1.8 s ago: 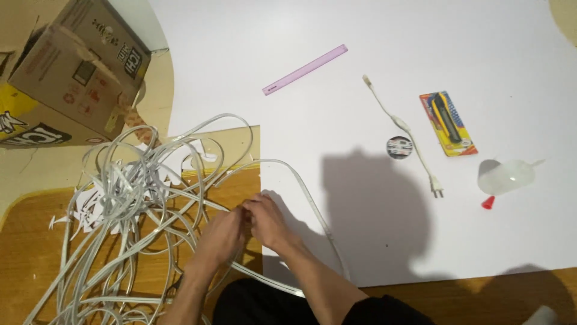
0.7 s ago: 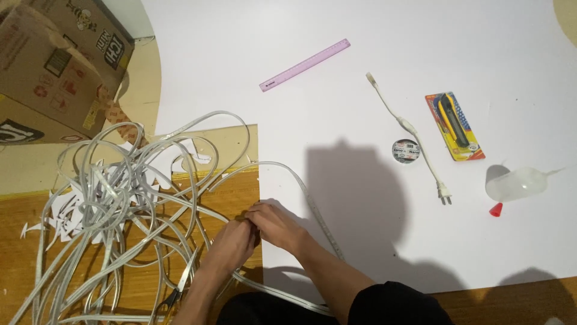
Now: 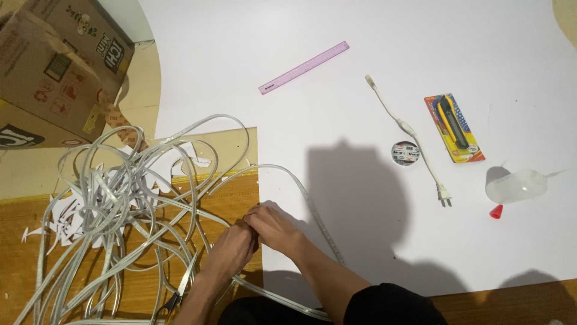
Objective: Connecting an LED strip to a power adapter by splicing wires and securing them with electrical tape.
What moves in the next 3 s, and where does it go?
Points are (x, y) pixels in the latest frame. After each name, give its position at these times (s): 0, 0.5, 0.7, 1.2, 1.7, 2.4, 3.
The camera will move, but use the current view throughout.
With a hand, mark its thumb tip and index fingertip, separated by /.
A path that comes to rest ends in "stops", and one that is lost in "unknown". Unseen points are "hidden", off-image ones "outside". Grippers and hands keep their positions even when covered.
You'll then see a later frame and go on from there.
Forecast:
short white LED strip with two-pin connector: (335, 253) (336, 253) (293, 293) outside outside outside outside
left hand: (253, 238)/(252, 246) (251, 245)/(249, 251) (250, 235)/(247, 240) (397, 214)/(400, 234) outside outside (532, 285)/(542, 305)
right hand: (255, 232)/(248, 225) (248, 232)/(246, 224) (247, 231)/(246, 220) (453, 224)/(431, 212) outside outside outside/(540, 302)

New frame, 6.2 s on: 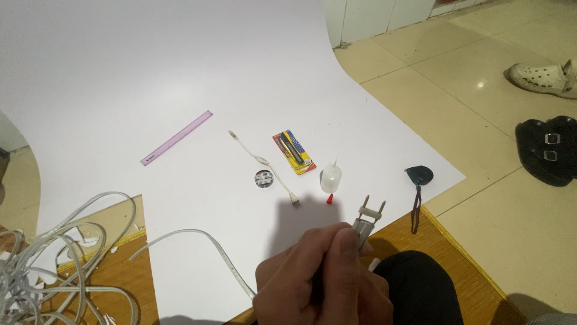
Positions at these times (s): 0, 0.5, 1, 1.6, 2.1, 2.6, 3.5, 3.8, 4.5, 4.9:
short white LED strip with two-pin connector: (242, 283) (245, 292) (238, 286) (254, 316) (242, 319) outside (218, 306) (212, 311) (214, 312) (203, 302)
left hand: (349, 238)/(367, 251) (361, 238)/(370, 248) (327, 218)/(331, 218) (280, 234)/(281, 249) (287, 241)/(288, 256) (287, 256)/(283, 270) (280, 288)/(275, 293) (279, 289)/(273, 296) (280, 292)/(273, 300) (271, 278)/(266, 280)

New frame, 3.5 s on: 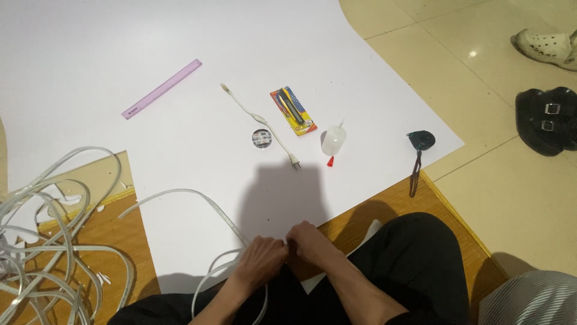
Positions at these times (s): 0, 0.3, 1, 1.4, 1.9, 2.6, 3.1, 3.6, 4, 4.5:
short white LED strip with two-pin connector: (216, 269) (211, 273) (213, 274) (203, 265) (256, 278) (209, 269) (212, 281) (211, 282) (212, 280) (211, 275)
left hand: (278, 251)/(274, 256) (278, 252)/(272, 259) (278, 255)/(271, 263) (272, 242)/(266, 244) (263, 210)/(269, 215) (271, 243)/(266, 248) (276, 254)/(271, 263) (277, 256)/(270, 264) (278, 256)/(271, 264) (274, 253)/(268, 255)
right hand: (299, 245)/(292, 248) (295, 248)/(293, 249) (292, 247)/(293, 250) (297, 232)/(288, 227) (278, 199)/(269, 188) (286, 241)/(282, 245) (288, 251)/(284, 251) (287, 249)/(284, 250) (285, 250)/(285, 252) (288, 244)/(282, 246)

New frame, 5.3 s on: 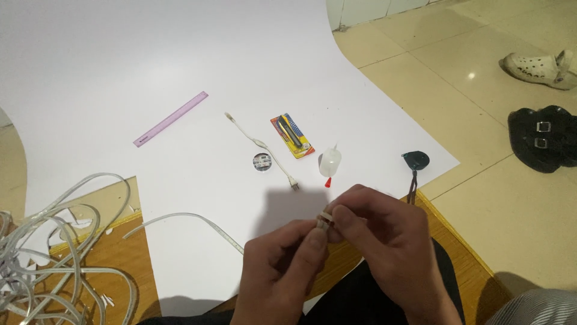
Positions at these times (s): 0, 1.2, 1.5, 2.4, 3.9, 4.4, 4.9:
short white LED strip with two-pin connector: (230, 238) (230, 235) (232, 235) (239, 236) (138, 267) (144, 230) (228, 211)
left hand: (321, 240)/(339, 236) (325, 245)/(333, 229) (334, 252)/(337, 241) (329, 259)/(337, 240) unknown
right hand: (337, 218)/(327, 220) (343, 229)/(324, 218) (344, 235)/(327, 221) (349, 232)/(331, 225) (292, 221)/(288, 211) (300, 196)/(285, 198) (341, 187)/(341, 202)

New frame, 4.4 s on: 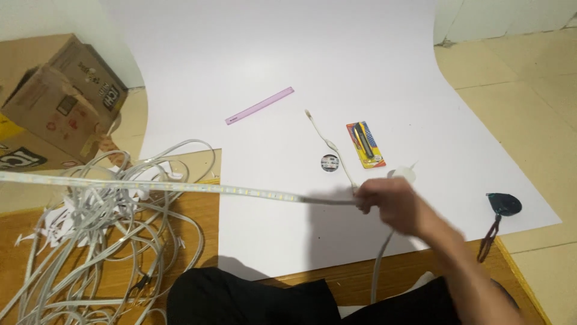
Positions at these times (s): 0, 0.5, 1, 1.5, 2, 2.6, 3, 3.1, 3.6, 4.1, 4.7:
short white LED strip with two-pin connector: (234, 190) (302, 194) (332, 229) (338, 245) (328, 241) (324, 238) (326, 239) (326, 239) (321, 237) (329, 239) (324, 237)
right hand: (373, 198)/(358, 196) (418, 201)/(415, 215) (413, 241)/(403, 242) (381, 234)/(376, 223) (323, 225)/(328, 215) (320, 223)/(323, 223) (326, 206)/(328, 209) (326, 206)/(328, 209) (326, 206)/(327, 208) (296, 204)/(299, 206) (258, 211)/(269, 200)

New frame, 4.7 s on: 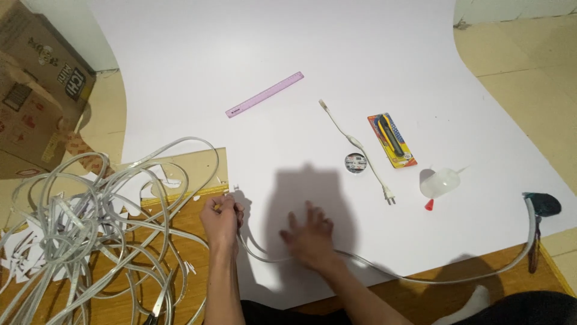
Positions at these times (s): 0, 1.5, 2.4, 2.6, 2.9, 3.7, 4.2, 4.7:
short white LED strip with two-pin connector: (374, 265) (388, 272) (360, 253) (357, 253) (347, 249) (386, 265) (374, 250) (371, 254)
left hand: (229, 201)/(232, 201) (231, 205)/(233, 207) (229, 207)/(232, 209) (232, 208)/(234, 209) (236, 202)/(237, 206) (238, 210)/(238, 216) (213, 204)/(217, 207) (189, 226)/(200, 222)
right hand: (282, 232)/(291, 216) (319, 208)/(336, 192) (253, 222)/(246, 200) (249, 217)/(255, 210) (300, 201)/(294, 197) (518, 256)/(523, 260) (525, 265)/(520, 267) (537, 266)/(541, 267)

